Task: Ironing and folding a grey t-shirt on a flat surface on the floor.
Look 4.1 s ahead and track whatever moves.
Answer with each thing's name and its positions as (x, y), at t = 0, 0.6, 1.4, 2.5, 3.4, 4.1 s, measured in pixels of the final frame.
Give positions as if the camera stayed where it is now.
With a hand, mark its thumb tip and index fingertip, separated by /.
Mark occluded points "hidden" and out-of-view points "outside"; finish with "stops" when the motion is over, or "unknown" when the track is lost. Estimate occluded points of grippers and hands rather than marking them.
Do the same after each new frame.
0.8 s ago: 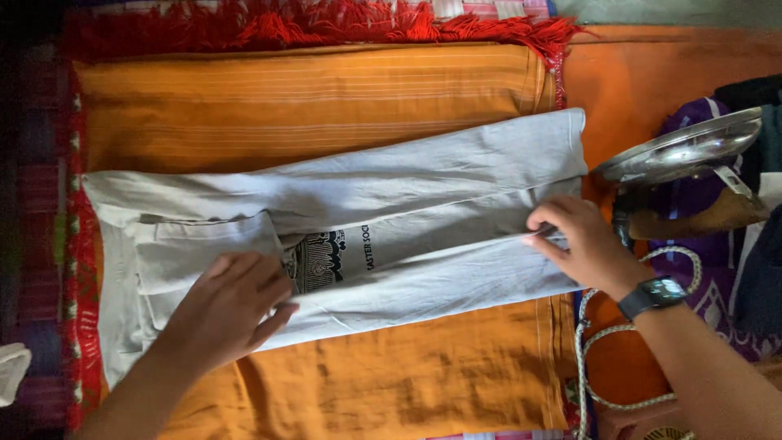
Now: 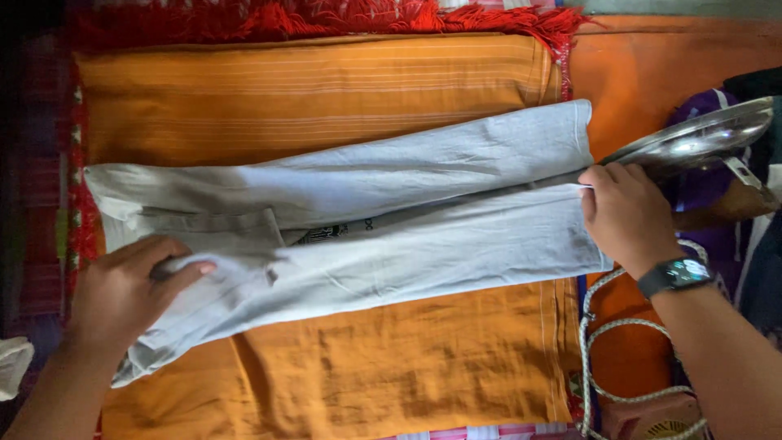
grey t-shirt: (354, 232) (347, 226) (348, 224) (166, 258) (331, 218) (354, 253)
left hand: (212, 270)/(184, 259) (347, 271)/(338, 240) (609, 269)/(603, 245) (64, 353)/(46, 349) (458, 308)/(450, 300) (289, 323)/(280, 321)
right hand: (582, 193)/(583, 184) (579, 194)/(574, 161) (567, 118)/(562, 94) (24, 164)/(34, 146) (430, 103)/(431, 91) (264, 160)/(294, 146)

